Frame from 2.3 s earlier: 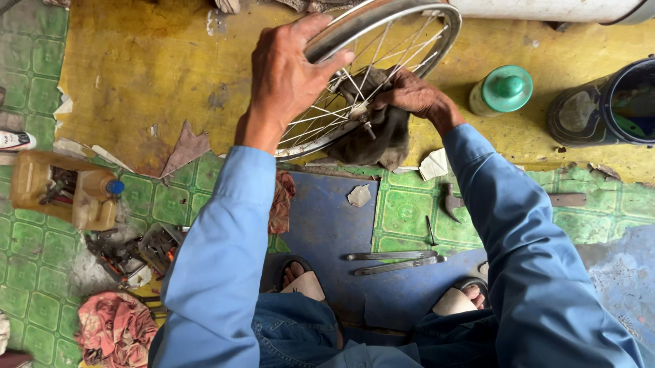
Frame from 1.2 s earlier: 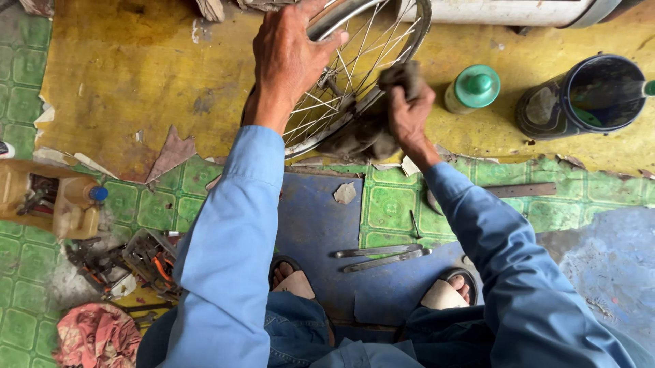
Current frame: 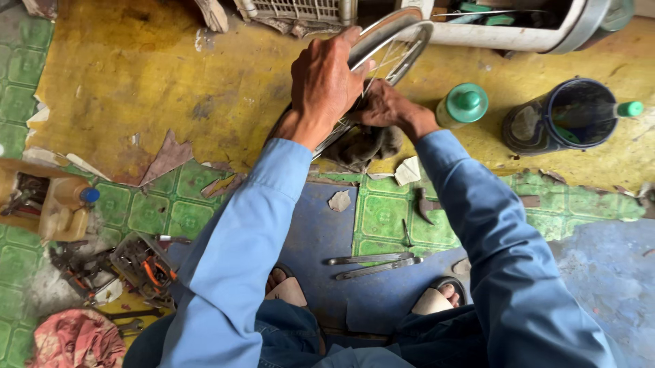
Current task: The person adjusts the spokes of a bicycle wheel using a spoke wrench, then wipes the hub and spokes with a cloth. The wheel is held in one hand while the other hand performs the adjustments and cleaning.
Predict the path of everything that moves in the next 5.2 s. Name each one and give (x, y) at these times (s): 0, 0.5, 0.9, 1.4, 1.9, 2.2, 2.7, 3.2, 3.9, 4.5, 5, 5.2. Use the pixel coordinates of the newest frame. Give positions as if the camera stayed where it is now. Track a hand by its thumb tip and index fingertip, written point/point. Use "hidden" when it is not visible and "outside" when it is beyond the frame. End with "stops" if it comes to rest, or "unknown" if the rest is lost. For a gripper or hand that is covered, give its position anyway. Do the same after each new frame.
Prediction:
spoked bicycle wheel: (356, 86) (342, 94) (330, 97) (328, 103) (335, 94) (337, 94) (340, 91) (338, 92) (337, 88) (339, 90) (330, 98) (333, 99)
dirty gray-brown cloth: (366, 141) (368, 136) (363, 139) (358, 143) (359, 136) (360, 137) (354, 142) (355, 125) (353, 130) (365, 128) (358, 131) (360, 139)
left hand: (371, 65)/(355, 28) (547, 234)/(620, 187) (541, 220)/(593, 166) (516, 213)/(553, 142) (347, 70)/(336, 35) (352, 68)/(343, 28) (366, 62)/(356, 30) (356, 59)/(351, 25) (356, 47)/(346, 19) (357, 43)/(340, 16) (338, 56)/(328, 29) (338, 69)/(330, 32)
right hand: (344, 98)/(336, 87) (335, 120)/(325, 87) (338, 125)/(340, 94) (335, 125)/(349, 112) (339, 129)/(343, 103) (337, 126)/(343, 98) (346, 127)/(363, 117) (363, 100)/(352, 90) (354, 91)/(350, 82) (394, 74)/(396, 77) (362, 105)/(359, 103) (346, 124)/(344, 123)

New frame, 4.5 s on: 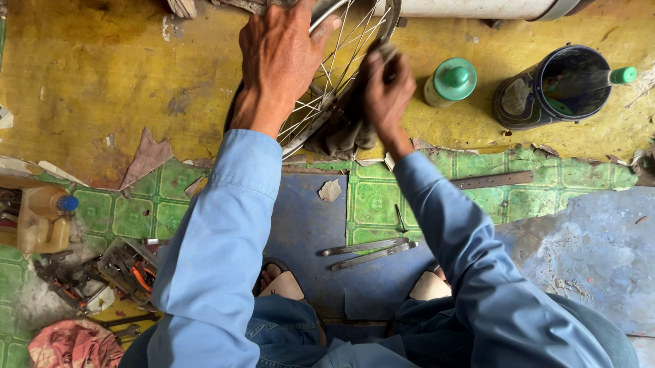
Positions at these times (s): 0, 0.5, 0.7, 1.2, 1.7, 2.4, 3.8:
spoked bicycle wheel: (317, 76) (308, 85) (311, 86) (309, 88) (301, 89) (246, 115) (306, 83)
dirty gray-brown cloth: (350, 114) (342, 118) (346, 126) (341, 131) (338, 132) (325, 125) (340, 131)
left hand: (332, 22)/outside (312, 37)/(299, 6) (313, 52)/(300, 10) (308, 68)/(293, 23) (294, 76)/(282, 34) (268, 83)/(246, 58) (307, 72)/(275, 52)
right hand: (376, 54)/(380, 56) (345, 89)/(341, 88) (330, 111)/(327, 109) (327, 113)/(322, 110) (324, 114)/(318, 110) (298, 135)/(293, 133) (313, 116)/(306, 91)

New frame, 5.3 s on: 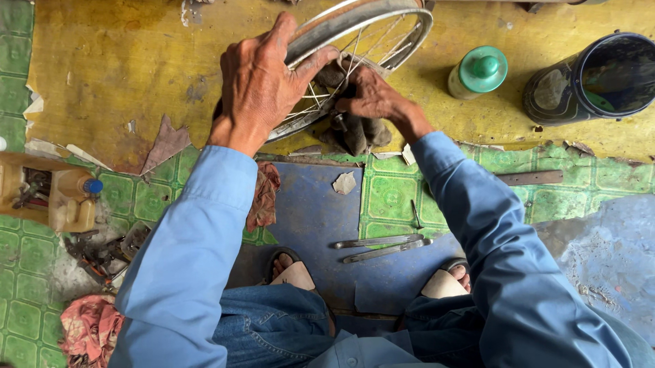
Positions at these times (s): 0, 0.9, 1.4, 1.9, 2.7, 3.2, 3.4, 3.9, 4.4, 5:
spoked bicycle wheel: (325, 72) (340, 65) (341, 67) (327, 72) (335, 66) (319, 68) (320, 67) (311, 75) (276, 99) (303, 83)
dirty gray-brown cloth: (356, 121) (365, 117) (365, 119) (363, 119) (365, 118) (358, 110) (359, 112) (358, 112) (344, 113) (358, 114)
left hand: (329, 50)/(297, 28) (363, 49)/(330, 26) (360, 52)/(326, 24) (330, 64)/(298, 46) (349, 54)/(316, 34) (324, 39)/(289, 26) (325, 39)/(293, 24) (293, 58)/(259, 54) (311, 77)/(280, 36) (311, 75)/(280, 59)
right hand: (338, 89)/(346, 62) (344, 97)/(343, 66) (344, 97)/(338, 79) (339, 101)/(338, 62) (352, 109)/(345, 91) (346, 101)/(334, 70) (342, 97)/(336, 73) (368, 92)/(362, 90) (306, 118)/(303, 110) (318, 108)/(312, 95)

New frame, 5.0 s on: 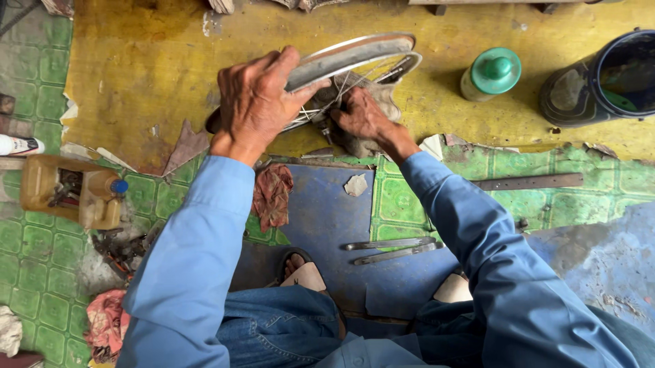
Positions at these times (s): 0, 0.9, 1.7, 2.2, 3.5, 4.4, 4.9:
spoked bicycle wheel: (315, 88) (327, 95) (328, 90) (318, 74) (306, 72) (318, 73) (304, 66)
dirty gray-brown cloth: (370, 118) (370, 126) (374, 124) (354, 110) (364, 115) (376, 116) (376, 116)
left hand: (324, 80)/(294, 65) (347, 92)/(333, 59) (347, 87)/(329, 57) (332, 52)/(312, 35) (308, 26)/(280, 4) (330, 40)/(308, 23) (294, 27)/(269, 16)
right hand: (331, 112)/(325, 100) (346, 116)/(338, 109) (338, 111)/(331, 87) (342, 97)/(339, 91) (380, 71)/(382, 70) outside outside

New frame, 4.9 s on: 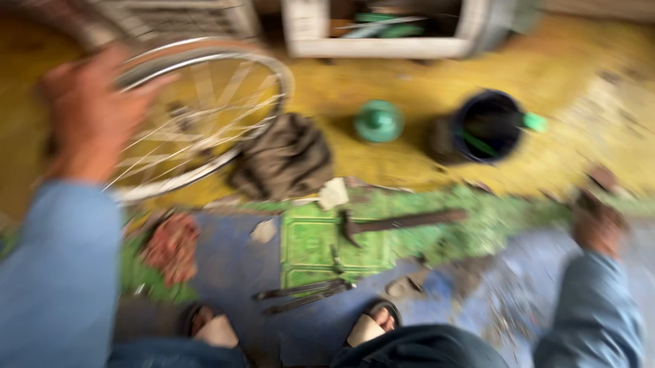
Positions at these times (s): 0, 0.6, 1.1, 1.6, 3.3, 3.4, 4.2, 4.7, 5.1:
spoked bicycle wheel: (182, 121) (177, 118) (170, 119) (170, 120) hidden (184, 113) (178, 116) (178, 109) (174, 109)
small brown sandpaper piece: hidden hidden hidden hidden hidden (150, 262) (272, 91) (274, 88) (246, 109)
left hand: (165, 84)/(133, 74) (174, 77)/(138, 52) (174, 84)/(137, 57) (166, 83)/(130, 76) unknown
right hand: (575, 194)/(580, 180) (555, 213)/(561, 207) (550, 203)/(557, 197) (549, 214)/(556, 209) outside (182, 289)/(152, 285) (270, 102)/(253, 85) (277, 107)/(251, 82) (261, 110)/(249, 85)

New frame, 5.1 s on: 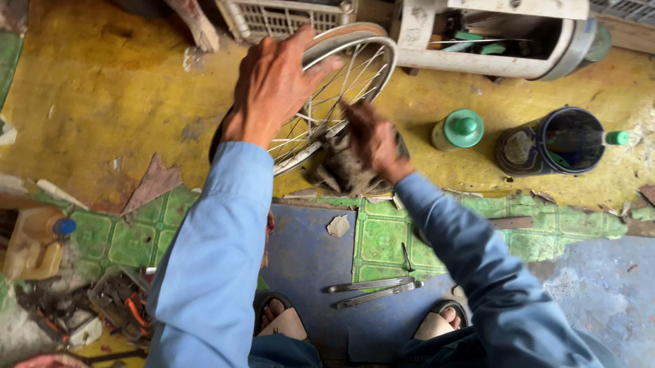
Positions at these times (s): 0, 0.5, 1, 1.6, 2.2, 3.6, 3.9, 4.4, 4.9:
spoked bicycle wheel: (307, 100) (308, 103) (306, 105) (305, 107) (308, 102) (319, 115) (324, 116) stops
small brown sandpaper piece: (348, 108) (362, 92) (374, 80) (376, 90) (334, 121) hidden hidden hidden hidden
left hand: (337, 63)/(311, 40) (330, 74)/(305, 56) (332, 74)/(307, 48) (334, 74)/(308, 57) (344, 71)/(322, 40) (379, 88)/(360, 52) (394, 92)/(378, 51) (400, 97)/(385, 58) (398, 100)/(383, 59)
right hand: (361, 110)/(357, 86) (365, 96)/(355, 95) (367, 87)/(359, 93) (375, 94)/(372, 79) (345, 133)/(334, 112) (345, 125)/(339, 112) (343, 126)/(339, 104) (342, 122)/(338, 101) (345, 128)/(339, 100)

